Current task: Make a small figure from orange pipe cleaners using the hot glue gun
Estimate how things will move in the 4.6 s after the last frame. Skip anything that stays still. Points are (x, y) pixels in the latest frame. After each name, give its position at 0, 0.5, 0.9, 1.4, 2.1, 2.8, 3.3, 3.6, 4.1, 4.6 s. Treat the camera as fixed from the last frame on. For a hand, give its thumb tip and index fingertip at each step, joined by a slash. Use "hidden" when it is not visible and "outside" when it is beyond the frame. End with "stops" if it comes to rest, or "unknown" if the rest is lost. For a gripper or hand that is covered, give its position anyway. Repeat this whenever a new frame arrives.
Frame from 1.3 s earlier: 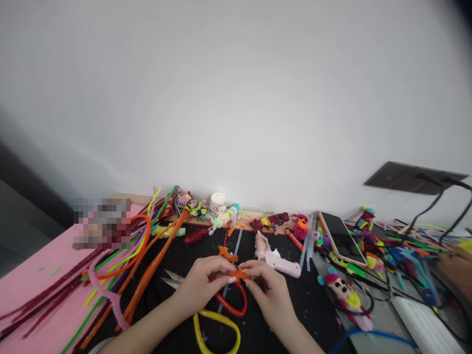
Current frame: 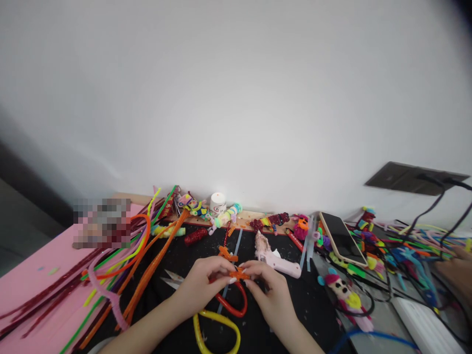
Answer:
right hand: (248, 279)/(244, 278) (248, 280)/(244, 268) (248, 280)/(243, 274) (247, 281)/(243, 273) (249, 278)/(244, 275) (249, 279)/(243, 272) (249, 279)/(242, 271) (249, 278)/(241, 274) stops

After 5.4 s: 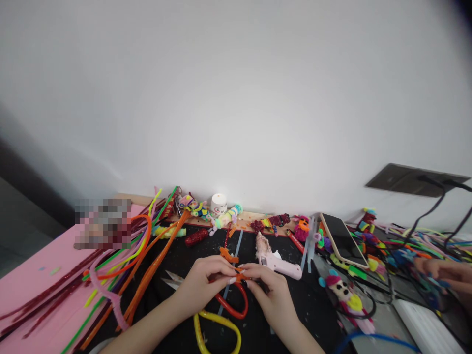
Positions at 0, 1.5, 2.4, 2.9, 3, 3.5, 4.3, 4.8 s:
orange pipe cleaner bundle: (240, 277) (240, 277) (240, 274) (240, 273) (239, 272) (239, 274) (220, 242) (222, 246)
left hand: (234, 278)/(238, 281) (233, 277)/(239, 280) (233, 278)/(239, 273) (233, 280)/(238, 266) (234, 279)/(238, 264) (234, 284)/(241, 275) (220, 246)/(217, 238) (223, 252)/(221, 242)
right hand: (248, 279)/(240, 278) (247, 280)/(241, 280) (248, 278)/(242, 271) (245, 282)/(243, 268) (245, 282)/(244, 268) (247, 278)/(246, 265) (283, 274)/(272, 250) (270, 259)/(264, 252)

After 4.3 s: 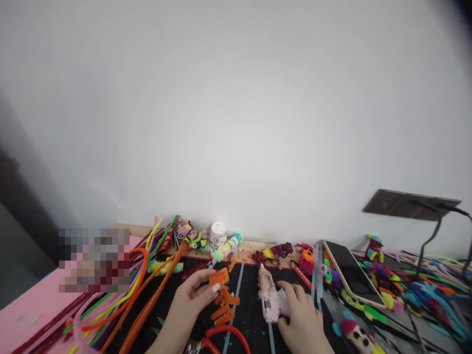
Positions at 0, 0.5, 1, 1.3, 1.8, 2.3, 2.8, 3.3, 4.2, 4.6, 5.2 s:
orange pipe cleaner bundle: (219, 278) (222, 284) (225, 289) (226, 289) (226, 292) (224, 290) (226, 295) (226, 294) (223, 290) stops
pale pink hot glue gun: (271, 297) (276, 293) (273, 297) (272, 299) (269, 303) (265, 308) (261, 312) (259, 311) (260, 306) stops
left hand: (219, 284)/(216, 274) (222, 291)/(220, 279) (226, 297)/(223, 285) (226, 298)/(223, 285) (228, 300)/(225, 287) (225, 299)/(222, 285) (225, 303)/(226, 292) (224, 303)/(226, 291) (221, 299)/(222, 288) stops
right hand: (291, 319)/(277, 286) (274, 299)/(267, 290) (267, 304)/(262, 300) (265, 306)/(262, 303) unknown

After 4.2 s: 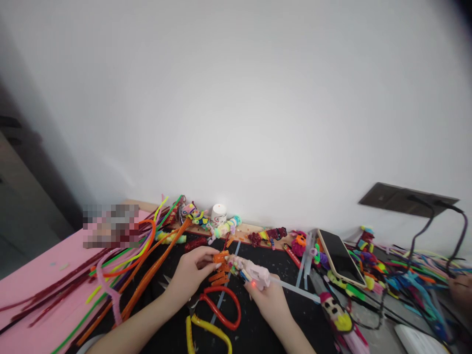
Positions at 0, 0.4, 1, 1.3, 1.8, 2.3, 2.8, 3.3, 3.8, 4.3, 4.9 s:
pale pink hot glue gun: (251, 271) (251, 271) (253, 271) (257, 268) (257, 266) (262, 267) stops
short orange pipe cleaner piece: hidden hidden hidden hidden (228, 269) (228, 269) (232, 268) (242, 267) (237, 270) (230, 269) hidden
right hand: (250, 281)/(248, 288) (250, 281)/(246, 286) (250, 280)/(246, 283) (255, 276)/(255, 280) (272, 282)/(262, 260) (239, 275)/(230, 269) (244, 275)/(235, 274) (256, 273)/(247, 269) (251, 276)/(242, 274) (242, 285)/(232, 284) (239, 288)/(229, 287)

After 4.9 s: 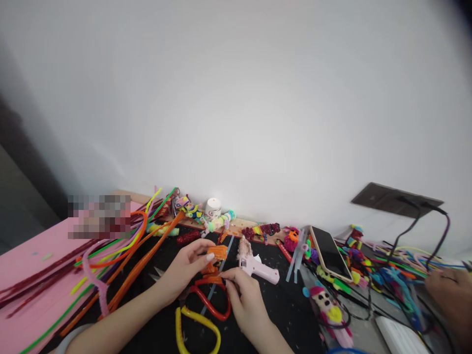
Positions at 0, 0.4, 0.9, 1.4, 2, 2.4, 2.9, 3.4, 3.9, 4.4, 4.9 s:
orange pipe cleaner bundle: (217, 253) (210, 242) (219, 258) (222, 263) (220, 259) (218, 258) (219, 259) (219, 258) (224, 264) (224, 266) (223, 268)
short orange pipe cleaner piece: (213, 279) (235, 262) (226, 266) (225, 267) (229, 262) (230, 261) (228, 264) (230, 262) (225, 268) (224, 271) (222, 272)
left hand: (214, 253)/(215, 246) (208, 246)/(207, 239) (213, 262)/(218, 254) (214, 270)/(223, 263) (213, 265)/(219, 259) (212, 263)/(218, 257) (211, 264)/(218, 259) (211, 263)/(218, 257) (213, 273)/(221, 265) (214, 274)/(219, 268) (219, 276)/(221, 271)
right hand: (231, 281)/(220, 279) (247, 269)/(240, 264) (238, 273)/(234, 274) (237, 273)/(236, 278) (241, 267)/(240, 272) (243, 269)/(242, 273) (240, 269)/(238, 275) (242, 269)/(242, 274) (237, 271)/(236, 276) (235, 272)/(237, 279) (233, 274)/(237, 284)

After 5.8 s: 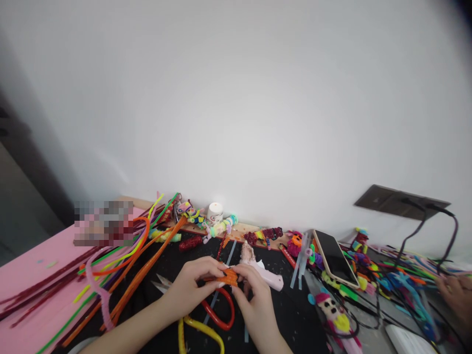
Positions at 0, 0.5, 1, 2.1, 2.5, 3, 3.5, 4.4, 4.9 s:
orange pipe cleaner bundle: (229, 277) (229, 278) (229, 279) (229, 281) (229, 282) (228, 285) (228, 282) (214, 254) (214, 252)
left hand: (220, 282)/(225, 282) (222, 282)/(225, 282) (224, 282)/(224, 280) (224, 282)/(223, 286) (224, 281)/(223, 287) (223, 281)/(224, 289) (224, 287)/(230, 279) (212, 259)/(214, 250) (212, 258)/(211, 245)
right hand: (235, 285)/(230, 272) (234, 283)/(230, 278) (238, 280)/(232, 278) (236, 285)/(230, 283) (235, 285)/(230, 282) (235, 285)/(231, 285) (238, 281)/(234, 278) (262, 274)/(258, 256) (249, 275)/(248, 270)

